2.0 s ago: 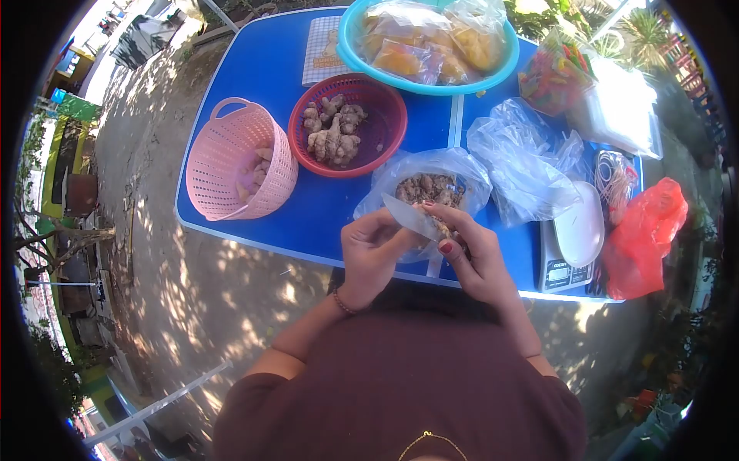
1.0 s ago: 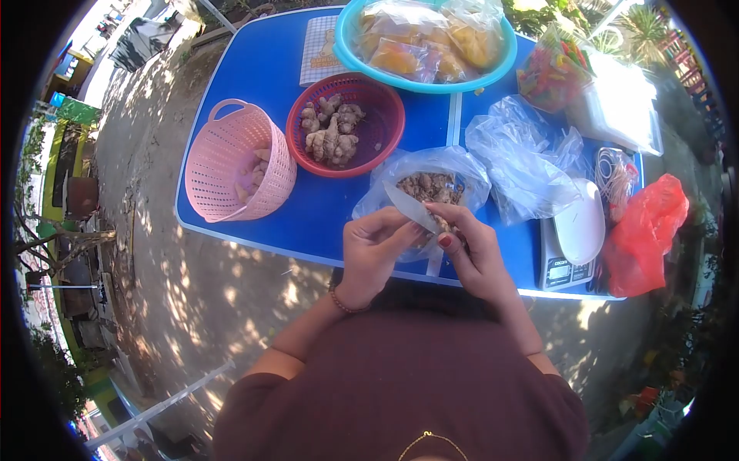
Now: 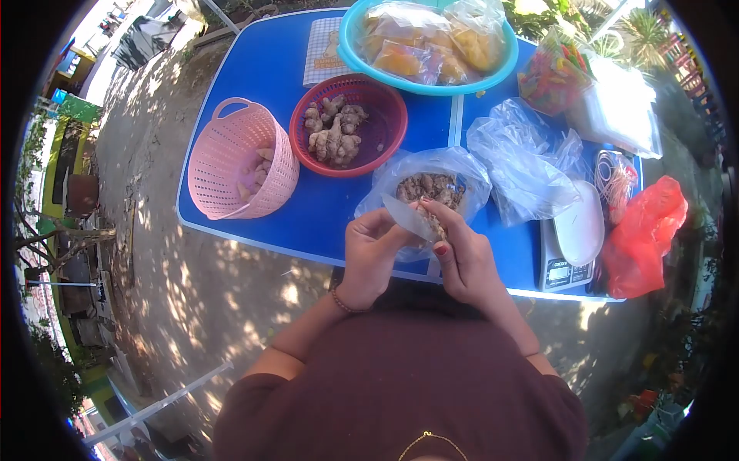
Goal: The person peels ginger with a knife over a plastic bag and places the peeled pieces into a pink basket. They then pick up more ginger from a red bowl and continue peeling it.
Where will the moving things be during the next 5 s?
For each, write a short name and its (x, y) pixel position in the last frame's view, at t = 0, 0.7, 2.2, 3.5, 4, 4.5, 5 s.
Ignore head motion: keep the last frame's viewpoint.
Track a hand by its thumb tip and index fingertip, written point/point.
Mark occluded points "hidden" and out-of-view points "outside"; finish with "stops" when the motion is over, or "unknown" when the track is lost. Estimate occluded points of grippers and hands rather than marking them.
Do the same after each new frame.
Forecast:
kitchen knife: (427, 232) (439, 222) (428, 228) (426, 227) (437, 217) (426, 227) (447, 213)
right hand: (434, 243)/(430, 204) (446, 229)/(433, 210) (438, 235)/(432, 205) (435, 235)/(433, 208) (451, 222)/(436, 197) (433, 238)/(430, 206) (456, 216)/(433, 216)

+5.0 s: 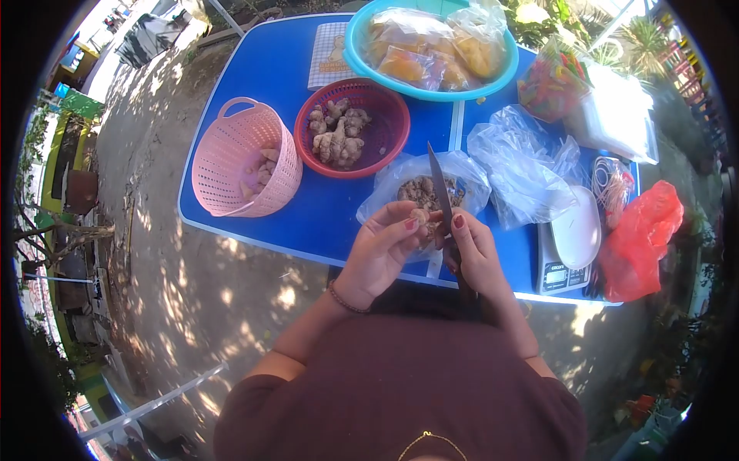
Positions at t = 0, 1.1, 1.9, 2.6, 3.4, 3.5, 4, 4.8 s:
kitchen knife: (448, 214) (424, 236) (415, 237) (439, 234) (455, 223) (453, 229) (441, 231) (434, 233)
small ginger piece: (420, 218) (422, 218) (411, 216) (428, 222) (436, 220) (435, 218) (432, 225) (427, 214)
left hand: (406, 223)/(413, 204) (412, 236)/(414, 215) (404, 234)/(404, 213) (415, 230)/(421, 208) (425, 231)/(429, 212) (422, 228)/(428, 207) (419, 230)/(428, 216) (410, 224)/(422, 207)
right hand: (456, 217)/(434, 217) (430, 247)/(433, 213) (422, 248)/(424, 209) (445, 242)/(437, 210) (462, 236)/(442, 212) (462, 240)/(445, 208) (449, 240)/(437, 217) (446, 241)/(437, 210)

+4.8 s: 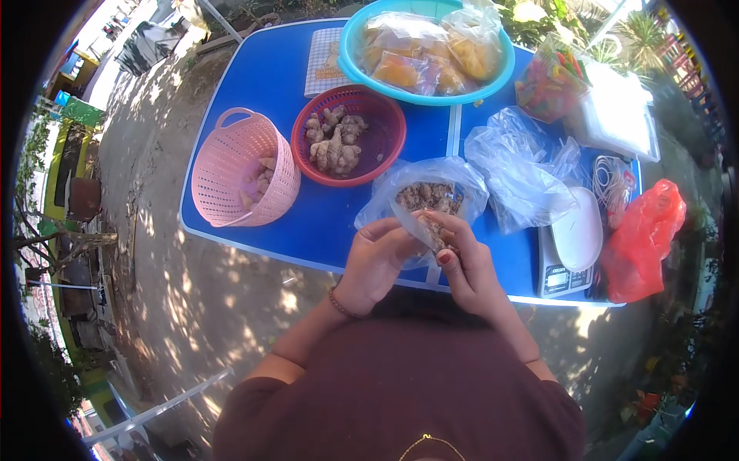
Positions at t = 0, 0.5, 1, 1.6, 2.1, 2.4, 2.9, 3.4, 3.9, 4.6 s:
kitchen knife: (430, 241) (422, 238) (428, 228) (438, 231) (418, 241) (440, 230) (424, 236) (448, 222) (432, 236) (447, 226)
right hand: (441, 249)/(433, 218) (431, 252)/(429, 218) (432, 236)/(432, 209) (448, 237)/(440, 212) (430, 253)/(425, 218) (448, 246)/(428, 225) (436, 250)/(430, 212) (459, 232)/(434, 216) (441, 247)/(434, 209) (454, 239)/(436, 211)

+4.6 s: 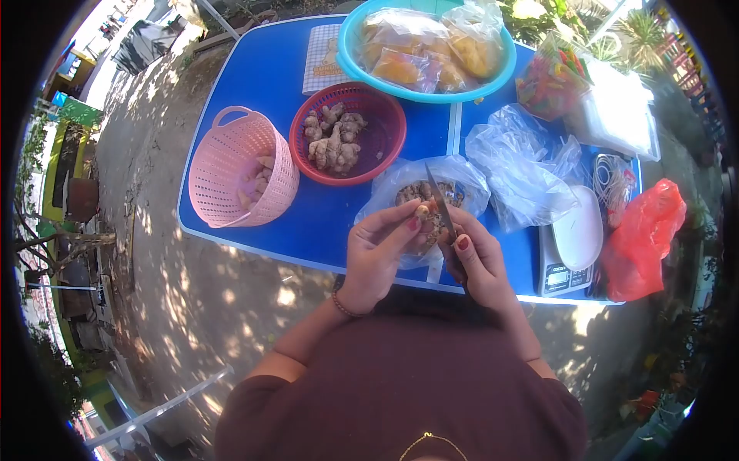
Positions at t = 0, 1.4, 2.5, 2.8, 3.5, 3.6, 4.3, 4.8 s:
kitchen knife: (449, 226) (442, 242) (446, 239) (446, 240) (455, 226) (453, 224) (446, 225) (440, 235)
small ginger piece: (424, 213) (431, 220) (431, 237) (431, 223) (430, 216) (427, 212) (414, 210) (423, 220)
left hand: (412, 225)/(415, 201) (417, 234)/(420, 211) (421, 231)/(426, 225) (417, 224)/(422, 220) (413, 222)/(421, 206) (408, 219)/(416, 202) (400, 211)/(412, 201) (409, 221)/(413, 212)
right hand: (456, 240)/(437, 211) (454, 258)/(444, 218) (461, 249)/(446, 219) (456, 252)/(445, 218) (462, 239)/(449, 204) (462, 237)/(449, 200) (454, 237)/(441, 206) (450, 246)/(433, 211)

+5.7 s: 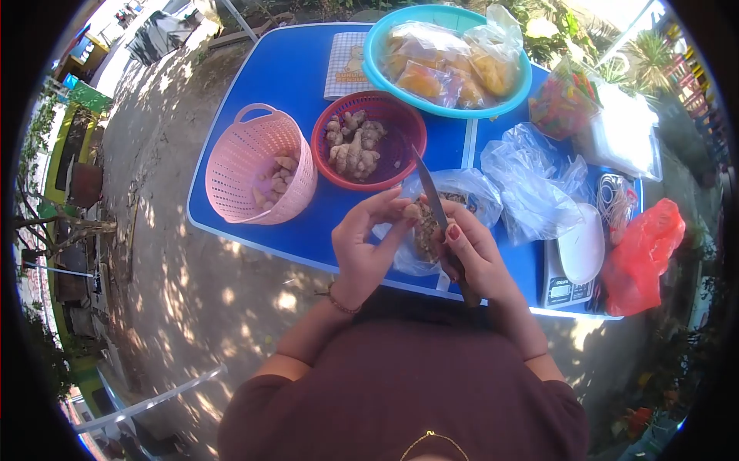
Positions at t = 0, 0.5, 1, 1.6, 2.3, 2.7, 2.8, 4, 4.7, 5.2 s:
kitchen knife: (441, 219) (341, 188) (304, 192) (481, 208) (483, 210) (492, 225) (488, 227) (459, 239) (459, 241) (468, 229)
small ginger piece: (412, 212) (314, 181) hidden hidden hidden hidden hidden hidden hidden hidden
small ginger piece: hidden hidden hidden hidden (450, 206) (461, 221) (463, 221) (452, 214) (451, 213) (452, 219)
left hand: (409, 222)/(399, 192) (316, 194)/(310, 181) (271, 183)/(266, 166) (427, 221)/(435, 210) (435, 209)/(442, 195) (447, 220)/(456, 205) (446, 224)/(454, 208) (442, 225)/(447, 201) stops
right hand: (452, 225)/(428, 202) (340, 213)/(333, 178) (307, 214)/(295, 177) (476, 228)/(475, 210) (473, 233)/(479, 215) (499, 233)/(476, 212) (498, 236)/(477, 210) (468, 250)/(466, 213) (467, 251)/(462, 212) (476, 242)/(459, 218)

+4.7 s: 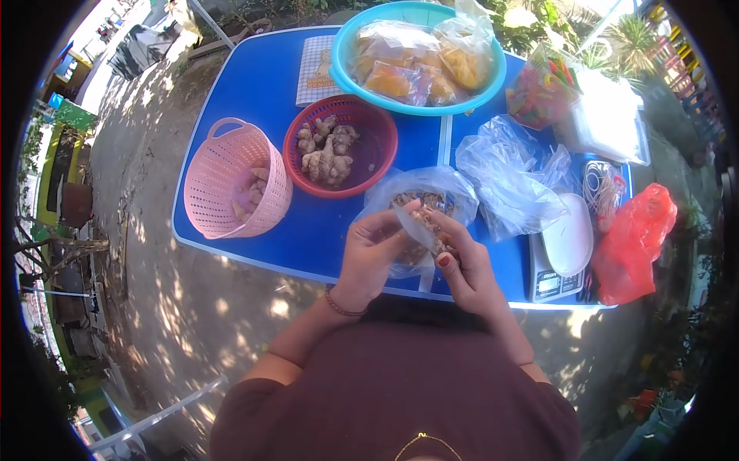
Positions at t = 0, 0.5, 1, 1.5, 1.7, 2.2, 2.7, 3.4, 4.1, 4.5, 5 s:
kitchen knife: (431, 244) (441, 231) (434, 241) (448, 236) (435, 245) (447, 231) (429, 243) (431, 241) (428, 240) (426, 238) (445, 229)
small ginger piece: (421, 216) (425, 222) (424, 217) (434, 227) (427, 220) (429, 224) (425, 221) (425, 221) (429, 224) (430, 226) (429, 231)
left hand: (412, 230)/(414, 203) (417, 230)/(419, 206) (413, 233)/(413, 204) (423, 231)/(428, 209) (414, 232)/(419, 210) (417, 233)/(423, 212) (415, 241)/(417, 218) (412, 234)/(416, 211) (415, 237)/(420, 223) (419, 237)/(423, 225) (417, 235)/(422, 219)
right hand: (439, 255)/(433, 214) (449, 244)/(432, 220) (443, 254)/(436, 218) (451, 249)/(439, 217) (445, 257)/(437, 216) (451, 247)/(437, 218) (432, 252)/(436, 210) (439, 248)/(436, 209) (436, 250)/(438, 217) (435, 248)/(438, 220) (456, 234)/(435, 226)

